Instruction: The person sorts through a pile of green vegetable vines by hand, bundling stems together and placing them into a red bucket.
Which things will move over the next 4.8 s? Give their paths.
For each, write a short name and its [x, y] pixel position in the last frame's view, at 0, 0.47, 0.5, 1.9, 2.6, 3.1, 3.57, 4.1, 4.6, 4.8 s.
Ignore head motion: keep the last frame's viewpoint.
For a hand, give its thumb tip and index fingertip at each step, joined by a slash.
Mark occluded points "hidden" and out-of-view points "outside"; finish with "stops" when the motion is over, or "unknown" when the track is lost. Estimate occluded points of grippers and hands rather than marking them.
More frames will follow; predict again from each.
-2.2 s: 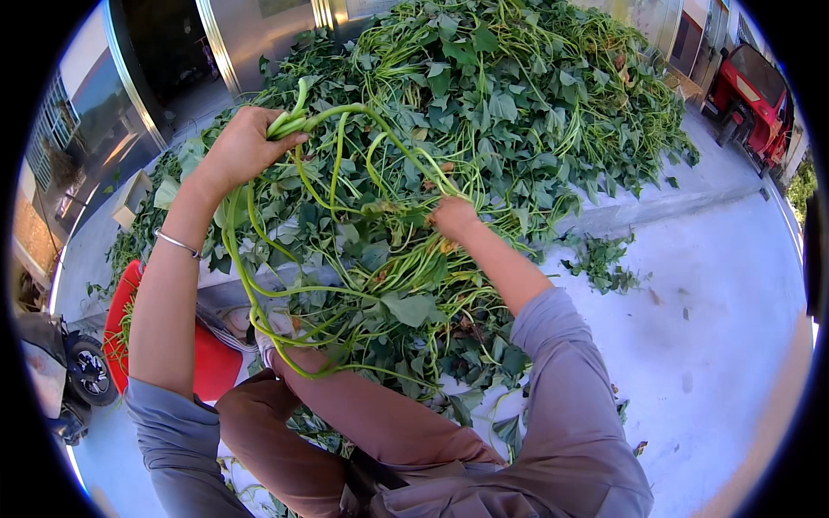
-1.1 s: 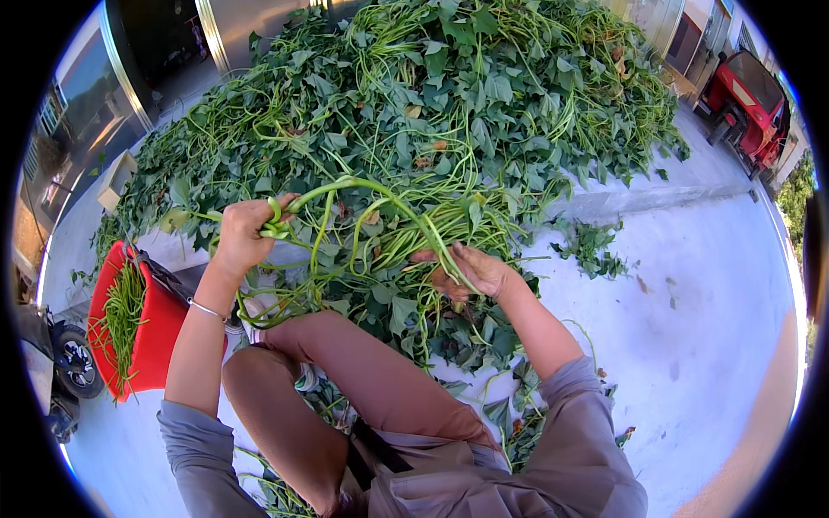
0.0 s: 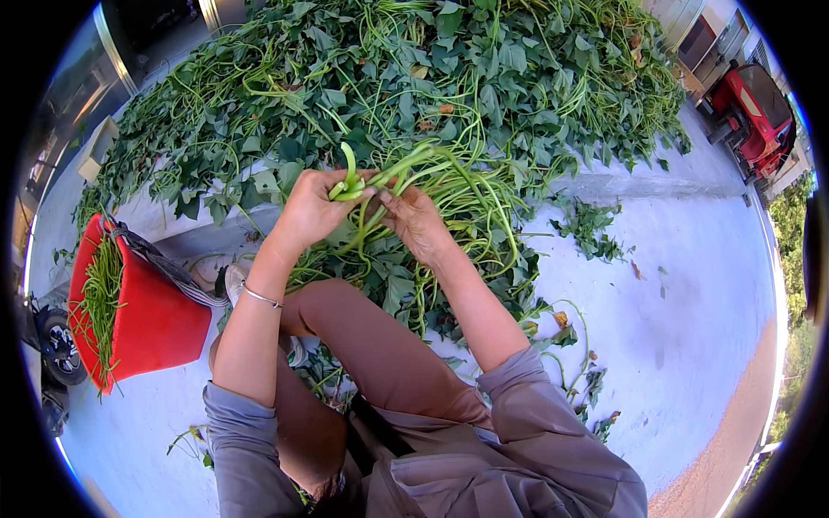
bundle of green stems: [347, 189] [353, 174] [356, 172] [266, 55] [369, 192] [337, 118] [354, 196] [382, 245] [293, 154] [300, 103]
long green vine: [434, 155] [409, 164] [412, 163] [402, 187] [450, 114] [465, 255] [472, 231] [448, 170] [424, 74] [381, 106]
left hand: [370, 195]/[369, 177] [378, 189]/[378, 189] [378, 188]/[379, 187] [314, 68]/[305, 72] [411, 182]/[407, 197] [347, 116]/[336, 101] [382, 207]/[406, 143] [409, 250]/[394, 224] [329, 155]/[315, 142] [327, 106]/[301, 90]
right hand: [387, 192]/[382, 178] [388, 199]/[378, 191] [386, 199]/[373, 192] [482, 131]/[458, 147] [596, 151]/[575, 154] [462, 193]/[468, 210] [492, 138]/[488, 163] [496, 99]/[470, 116] [529, 144]/[523, 147] [574, 139]/[559, 152]

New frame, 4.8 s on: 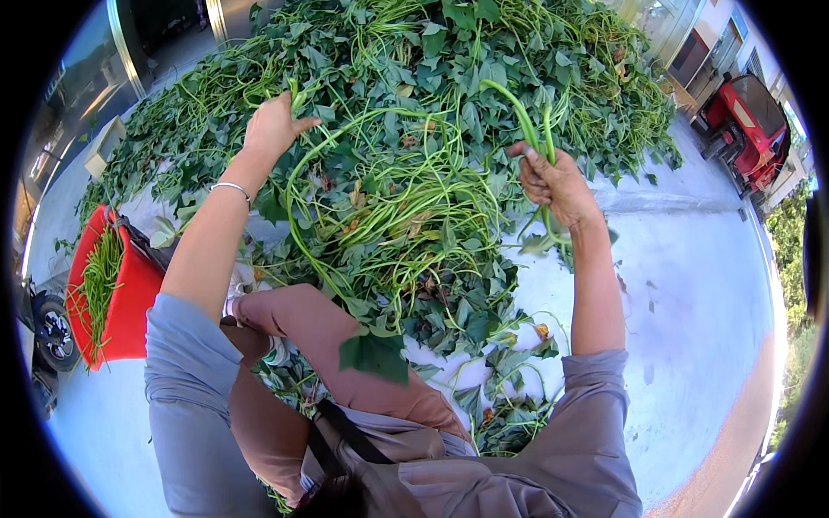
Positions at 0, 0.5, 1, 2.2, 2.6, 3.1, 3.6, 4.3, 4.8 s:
bundle of green stems: [293, 114] [367, 172] [291, 220] [308, 188] [280, 195] [270, 218] [267, 245] [369, 362] [387, 415]
left hand: [315, 117]/[294, 102] [373, 86]/[370, 116] [288, 173]/[299, 186] [306, 166]/[319, 190] [269, 159]/[283, 178] [235, 171]/[249, 193] [259, 194]/[261, 215] [397, 382]/[397, 364] [390, 423]/[401, 411]
right hand: [530, 142]/[517, 155] [374, 126]/[368, 134] [338, 248]/[354, 222] [369, 257]/[370, 256] [366, 273]/[368, 277] [379, 243]/[386, 233] [461, 469]/[459, 456] [434, 453]/[425, 444] [479, 426]/[466, 415]

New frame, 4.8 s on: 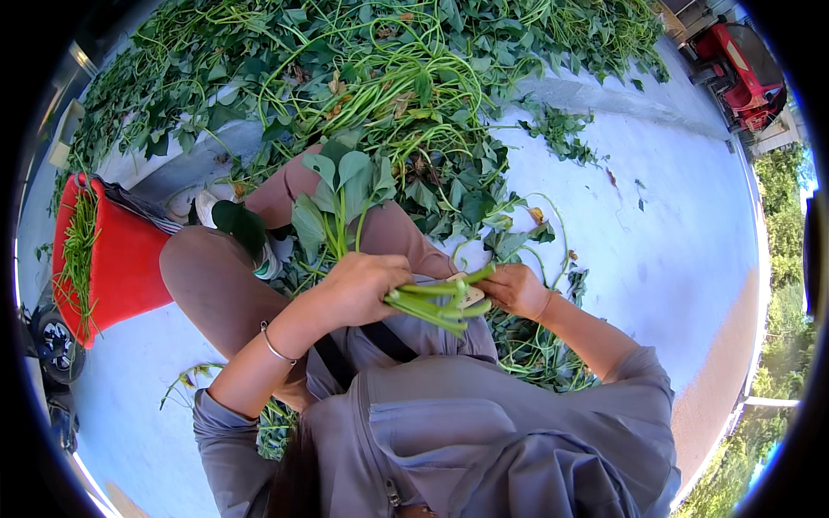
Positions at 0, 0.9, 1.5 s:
bundle of green stems: [395, 293] [262, 148] [241, 132]
dark-cased smartphone: [453, 287] [355, 125] [295, 147]
left hand: [400, 301]/[409, 285] [239, 124]/[292, 94] [228, 139]/[308, 110]
right hand: [491, 300]/[476, 287] [416, 192]/[409, 198] [385, 178]/[376, 153]

